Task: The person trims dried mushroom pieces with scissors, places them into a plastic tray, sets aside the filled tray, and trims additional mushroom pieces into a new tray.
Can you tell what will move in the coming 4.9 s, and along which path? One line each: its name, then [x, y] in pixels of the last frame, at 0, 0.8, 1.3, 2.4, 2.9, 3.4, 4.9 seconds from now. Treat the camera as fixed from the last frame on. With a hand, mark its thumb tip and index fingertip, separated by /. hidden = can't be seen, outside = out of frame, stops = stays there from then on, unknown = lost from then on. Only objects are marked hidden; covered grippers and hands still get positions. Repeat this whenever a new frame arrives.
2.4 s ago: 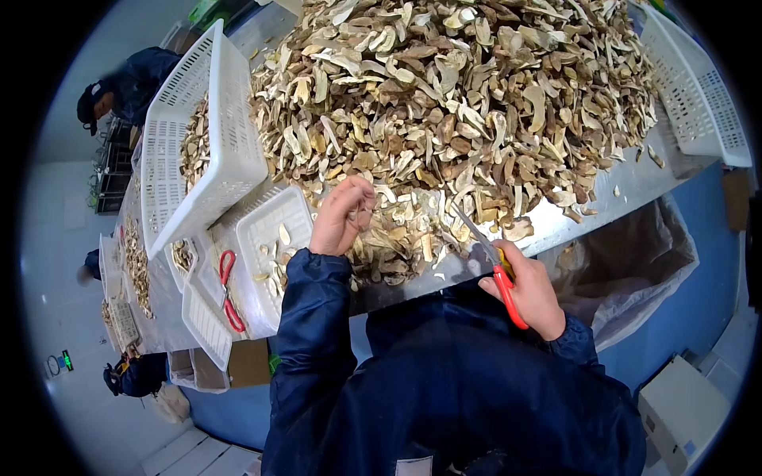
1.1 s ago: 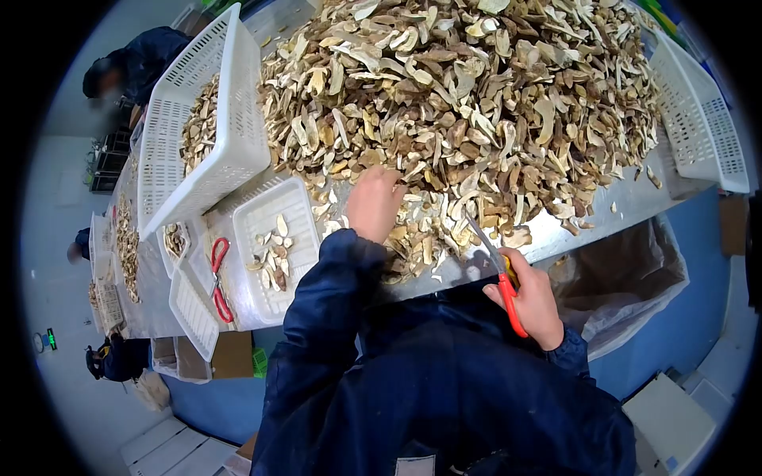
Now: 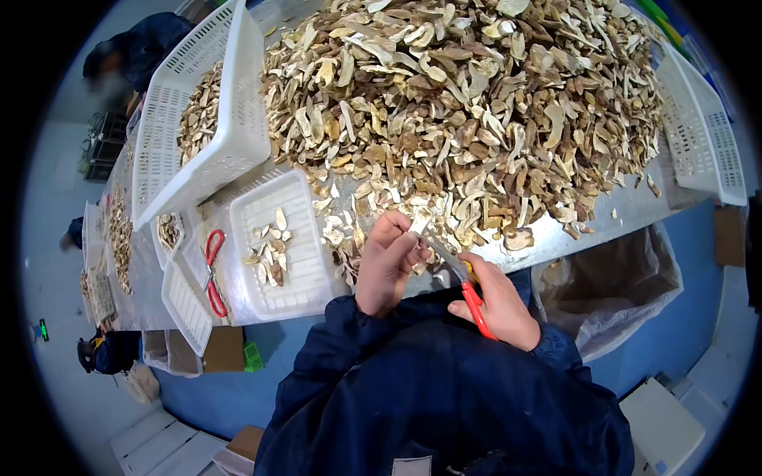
scissors with red and yellow handles: [464, 278] [482, 265] [493, 269] [457, 264] [438, 284] [444, 264] [442, 273]
pale dried mushroom piece: hidden hidden hidden [369, 235] [361, 244] [364, 249] [388, 233]
left hand: [413, 233]/[408, 225] [374, 184]/[375, 189] [383, 177]/[382, 174] [350, 225]/[365, 200] [338, 220]/[346, 205] [319, 222]/[361, 206] [391, 248]/[387, 230]
right hand: [448, 308]/[465, 257] [465, 284]/[481, 274] [477, 282]/[484, 263] [440, 290]/[453, 261] [429, 312]/[436, 270] [445, 290]/[447, 240] [434, 297]/[450, 253]

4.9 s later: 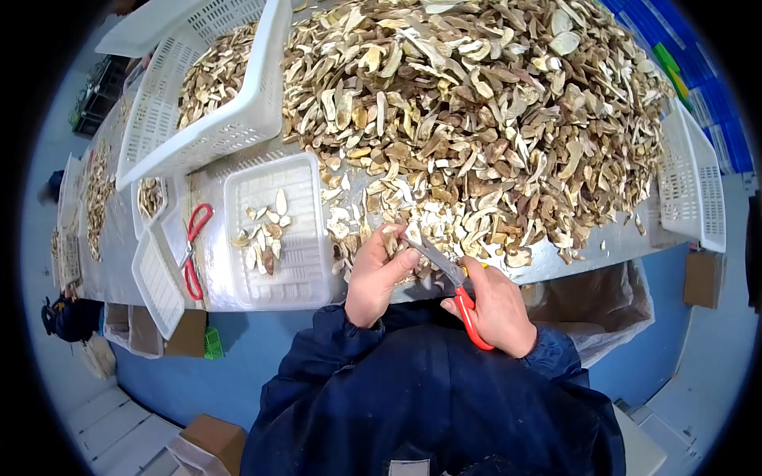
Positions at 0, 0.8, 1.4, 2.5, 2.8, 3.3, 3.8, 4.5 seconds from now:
scissors with red and yellow handles: [456, 281] [470, 268] [497, 272] [474, 280] [461, 279] [460, 278] [477, 279] [479, 276]
small white mushroom piece: hidden hidden hidden [416, 213] [424, 228] [385, 201] hidden hidden
left hand: [414, 250]/[409, 232] [277, 245]/[265, 228] [418, 195]/[409, 179] [416, 218]/[412, 208] [421, 233]/[416, 223] [385, 201]/[387, 196] [387, 169]/[390, 159] [389, 167]/[388, 163]
right hand: [445, 304]/[465, 262] [455, 288]/[471, 257] [480, 290]/[496, 258] [455, 300]/[470, 266] [446, 304]/[461, 263] [444, 302]/[457, 286] [459, 300]/[472, 282] [461, 298]/[475, 273]

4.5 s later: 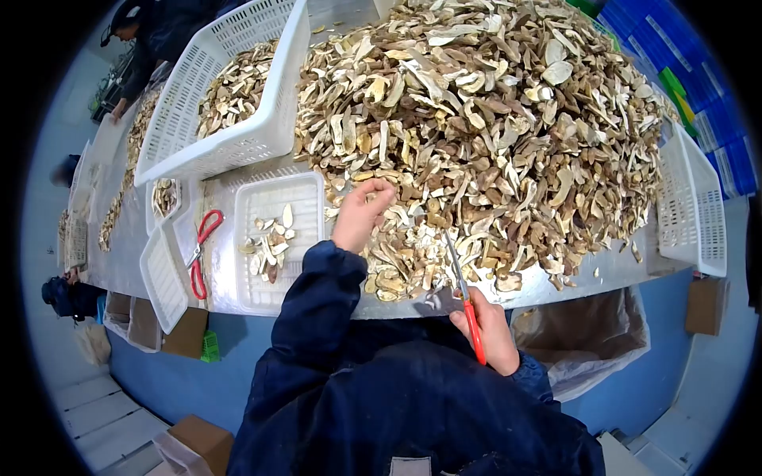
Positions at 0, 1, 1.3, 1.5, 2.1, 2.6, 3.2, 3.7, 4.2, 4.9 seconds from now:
scissors with red and yellow handles: [466, 296] [463, 292] [472, 297] [470, 294] [473, 293] [472, 294] [479, 292] [478, 282] [459, 280] [458, 285]
thin dried mushroom slice: hidden hidden hidden hidden hidden hidden hidden [378, 190] [370, 211] [332, 199]
left hand: [387, 191]/[387, 186] [323, 227]/[315, 206] [386, 217]/[384, 209] [390, 223]/[386, 214] [385, 194]/[380, 192] [394, 198]/[387, 191] [391, 197]/[397, 184] [374, 181]/[379, 181] [370, 214]/[376, 194] [347, 192]/[351, 189]
right hand: [447, 315]/[463, 294] [445, 312]/[462, 287] [452, 313]/[468, 288] [451, 312]/[467, 287] [454, 312]/[470, 287] [454, 312]/[469, 286] [464, 308]/[474, 288] [462, 293]/[466, 279] [442, 301]/[455, 280] [441, 304]/[456, 280]

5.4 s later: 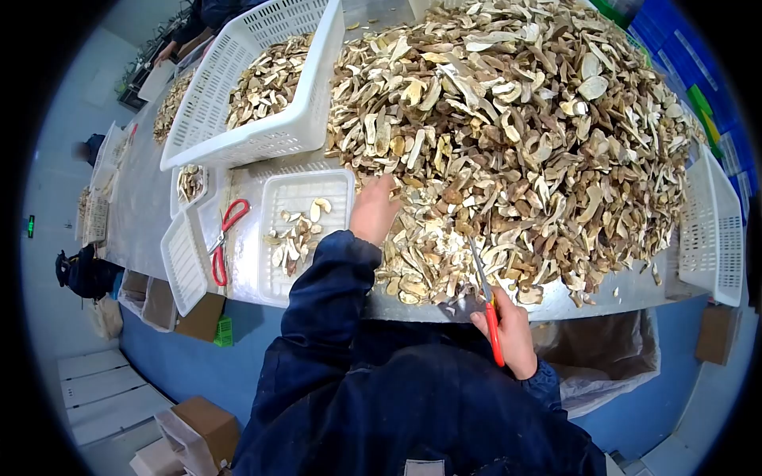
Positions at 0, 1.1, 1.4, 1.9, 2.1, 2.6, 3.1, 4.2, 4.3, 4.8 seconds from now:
brown dried mushroom piece: hidden hidden hidden [402, 197] [409, 214] [409, 222] [410, 231] hidden hidden hidden
left hand: [397, 201]/[391, 183] [390, 212]/[381, 202] [402, 207]/[402, 203] [420, 194]/[420, 197] [411, 193]/[415, 193] [442, 213]/[437, 197] [416, 206]/[442, 215] [412, 197]/[413, 193] [419, 201]/[417, 192] [404, 195]/[398, 192]

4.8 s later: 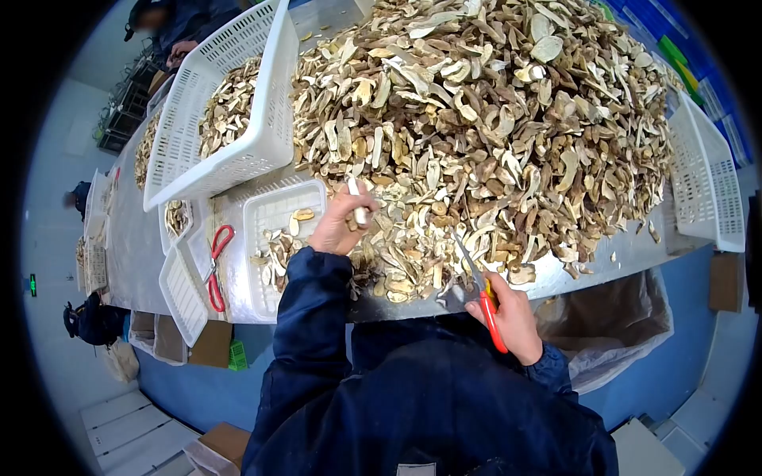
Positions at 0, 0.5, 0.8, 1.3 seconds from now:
long white mushroom slice: [357, 202] [370, 207] [377, 209] [399, 279]
left hand: [371, 196]/[365, 193] [415, 203]/[408, 198] [403, 204]/[406, 203] [408, 251]/[406, 269]
right hand: [464, 306]/[483, 279] [470, 306]/[488, 278] [463, 305]/[482, 278] [453, 317]/[469, 272]

